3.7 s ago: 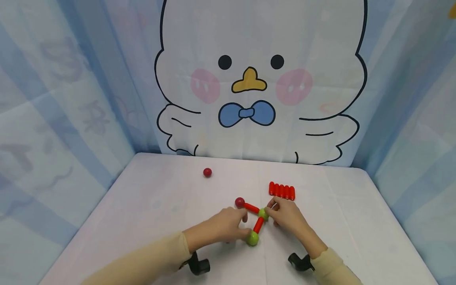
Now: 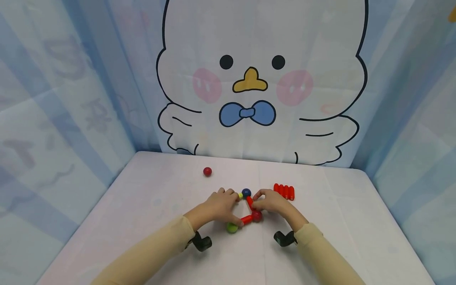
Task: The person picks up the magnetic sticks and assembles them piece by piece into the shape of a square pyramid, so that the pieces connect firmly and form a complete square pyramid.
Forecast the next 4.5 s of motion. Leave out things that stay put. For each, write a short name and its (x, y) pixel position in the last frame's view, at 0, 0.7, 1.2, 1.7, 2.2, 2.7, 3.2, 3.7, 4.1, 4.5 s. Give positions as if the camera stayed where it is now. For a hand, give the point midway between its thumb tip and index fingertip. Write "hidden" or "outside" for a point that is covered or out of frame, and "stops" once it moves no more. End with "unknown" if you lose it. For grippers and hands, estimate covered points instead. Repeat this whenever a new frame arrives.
red magnetic stick: (291, 192) (291, 192) (291, 192) (291, 192) (293, 194) (293, 188) (284, 188) (267, 186) (257, 188) (257, 189)
left hand: (242, 212) (241, 209) (235, 207) stops
right hand: (255, 204) (257, 206) (278, 195) (293, 190) (297, 194) (295, 189) (285, 188) (268, 185) (259, 188) (264, 187)

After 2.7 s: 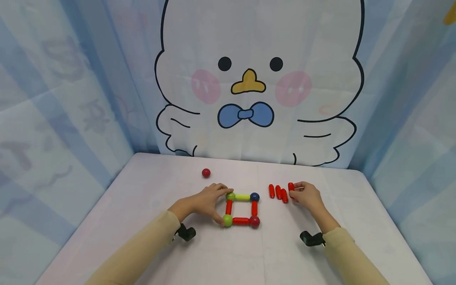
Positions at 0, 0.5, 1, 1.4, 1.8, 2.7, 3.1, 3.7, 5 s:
red magnetic stick: (254, 208) (254, 208) (254, 208) (254, 208) (254, 208) (254, 205) (249, 200) stops
red magnetic stick: (291, 189) (283, 189) (265, 187) (256, 189) (256, 190) (248, 187) (237, 186) (234, 191) (234, 191)
red magnetic stick: (284, 196) (284, 196) (284, 196) (284, 196) (284, 196) (284, 196) (285, 195) (288, 190) (260, 193)
left hand: (231, 206) (232, 206) (232, 206) (232, 206) (232, 206) (229, 209) (230, 215) (233, 220) (236, 207)
right hand: (294, 190) (283, 189) (266, 186) (258, 189) (262, 188) (289, 193) (287, 193) (288, 195) (262, 194)

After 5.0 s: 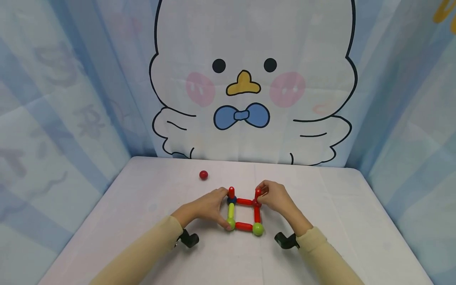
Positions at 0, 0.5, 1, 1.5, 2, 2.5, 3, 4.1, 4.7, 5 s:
red magnetic stick: (244, 202) (244, 202) (238, 207) (239, 208) (237, 207) (232, 204) (232, 206) (231, 207) hidden hidden
red magnetic stick: (232, 192) (232, 192) (225, 201) (226, 204) (225, 205) (225, 207) (228, 213) stops
red magnetic stick: (257, 194) (256, 194) (250, 195) (250, 195) (248, 194) (237, 188) (233, 190) stops
red magnetic stick: hidden hidden (276, 191) (275, 191) (278, 188) (272, 186) (263, 187) (258, 189) stops
right hand: (259, 195) (271, 191) (277, 191) (277, 192) (279, 191) (273, 189) (264, 188) (273, 188) (271, 189) (271, 195)

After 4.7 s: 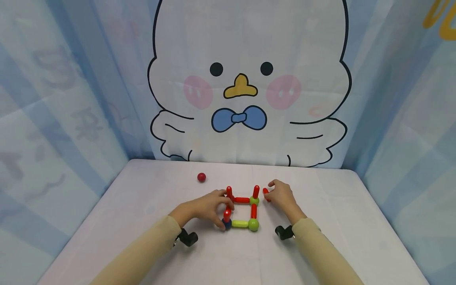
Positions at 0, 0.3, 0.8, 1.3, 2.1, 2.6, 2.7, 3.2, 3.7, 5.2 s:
red magnetic stick: (227, 216) (227, 216) (227, 216) (227, 216) (227, 216) (227, 216) (227, 216) (227, 216) (228, 215) (235, 209)
red magnetic stick: (266, 193) (268, 195) (266, 196) (260, 197) (247, 211) (248, 209) (250, 210) (257, 212) (257, 213) (247, 208)
left hand: (231, 218) (232, 218) (232, 218) (232, 217) (231, 218) (232, 218) (232, 218) (232, 218) (230, 215) (239, 208)
right hand: (269, 191) (269, 196) (267, 196) (261, 200) (250, 205) (250, 210) (251, 210) (257, 214) (256, 216) (249, 211)

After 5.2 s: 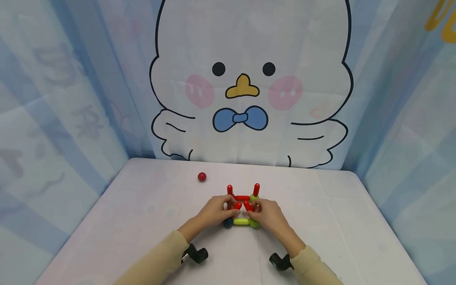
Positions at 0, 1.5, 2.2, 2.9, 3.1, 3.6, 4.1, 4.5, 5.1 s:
red magnetic stick: (230, 190) (234, 194) (237, 198) (237, 198) (237, 198) (237, 198) (237, 198) (237, 198) hidden
red magnetic stick: (256, 190) (251, 193) (248, 198) (249, 198) (249, 198) (249, 198) (249, 198) (249, 198) hidden
red magnetic ball: (202, 177) (202, 177) (202, 177) (202, 177) (202, 177) (202, 178) (201, 179) (224, 187) (244, 197)
left hand: (240, 209) (237, 194) (237, 201) (235, 202) (224, 187) (209, 179) (205, 180) (228, 187) (245, 200)
right hand: (249, 211) (251, 194) (250, 197) (250, 204) (253, 209) (255, 215) (255, 214) (254, 214) (254, 210)

